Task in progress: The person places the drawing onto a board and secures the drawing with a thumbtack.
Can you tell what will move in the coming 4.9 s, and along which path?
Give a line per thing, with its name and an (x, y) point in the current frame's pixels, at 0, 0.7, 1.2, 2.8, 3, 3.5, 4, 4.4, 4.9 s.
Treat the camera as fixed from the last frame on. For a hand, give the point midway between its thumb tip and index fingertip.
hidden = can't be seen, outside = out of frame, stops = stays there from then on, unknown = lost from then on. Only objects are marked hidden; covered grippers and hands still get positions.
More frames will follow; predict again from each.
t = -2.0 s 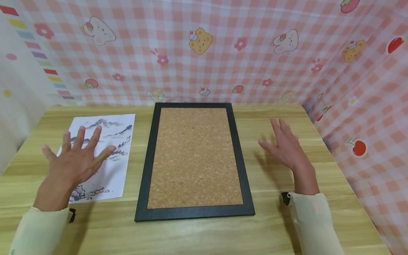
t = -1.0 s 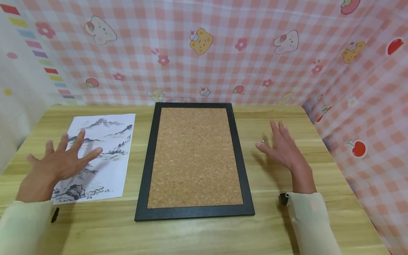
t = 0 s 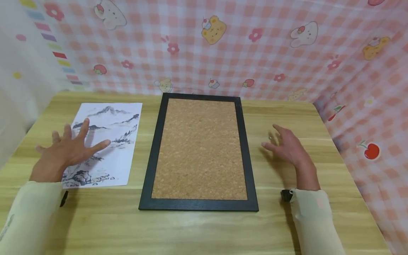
ink landscape drawing on white paper: (99, 142) (99, 142) (101, 142) hidden (102, 140) (107, 137) (102, 132) (108, 127) (127, 128)
left hand: (100, 130) (91, 132) (82, 136) unknown
right hand: (265, 133) (265, 137) (265, 138) (270, 131) (271, 129) (275, 125) (274, 124) (274, 127) (277, 122)

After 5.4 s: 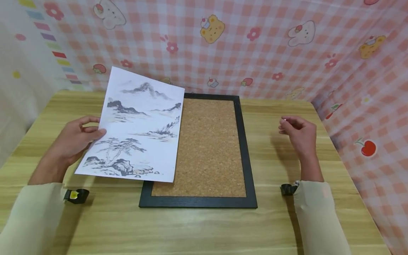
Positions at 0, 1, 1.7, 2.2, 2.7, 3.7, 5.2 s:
ink landscape drawing on white paper: (139, 127) (152, 129) (162, 130) (167, 133) (170, 136) (172, 140) (179, 141)
left hand: (111, 127) (123, 129) (133, 131) (140, 132) (144, 134) (146, 136) (152, 137)
right hand: (276, 119) (277, 116) (276, 115) (276, 116) (276, 115) (271, 116) (268, 118)

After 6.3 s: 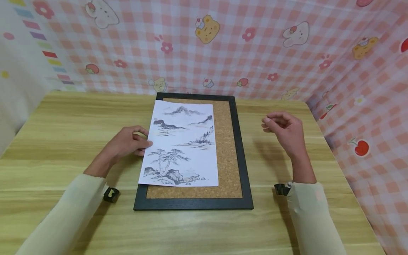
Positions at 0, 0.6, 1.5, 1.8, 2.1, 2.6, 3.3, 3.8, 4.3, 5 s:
ink landscape drawing on white paper: (181, 142) (184, 142) (190, 141) stops
small metal thumbtack: (263, 121) (262, 121) (256, 118) (255, 114) (252, 108) (247, 100) (235, 94) (222, 92) (218, 94) (211, 95)
left hand: (153, 140) (155, 139) (160, 139) stops
right hand: (261, 119) (261, 119) (255, 116) (254, 111) (250, 106) (245, 98) (234, 94) (221, 94) (216, 94) (210, 96)

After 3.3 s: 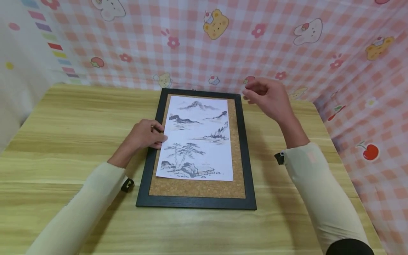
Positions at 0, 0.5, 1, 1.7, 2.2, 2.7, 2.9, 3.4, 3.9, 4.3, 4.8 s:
small metal thumbtack: (243, 93) (230, 90) (225, 91) (218, 93) (212, 95) (210, 97) (209, 97) (206, 100) (203, 100) stops
right hand: (241, 92) (228, 92) (223, 92) (216, 93) (211, 95) (209, 99) (208, 99) (205, 101) (202, 102) stops

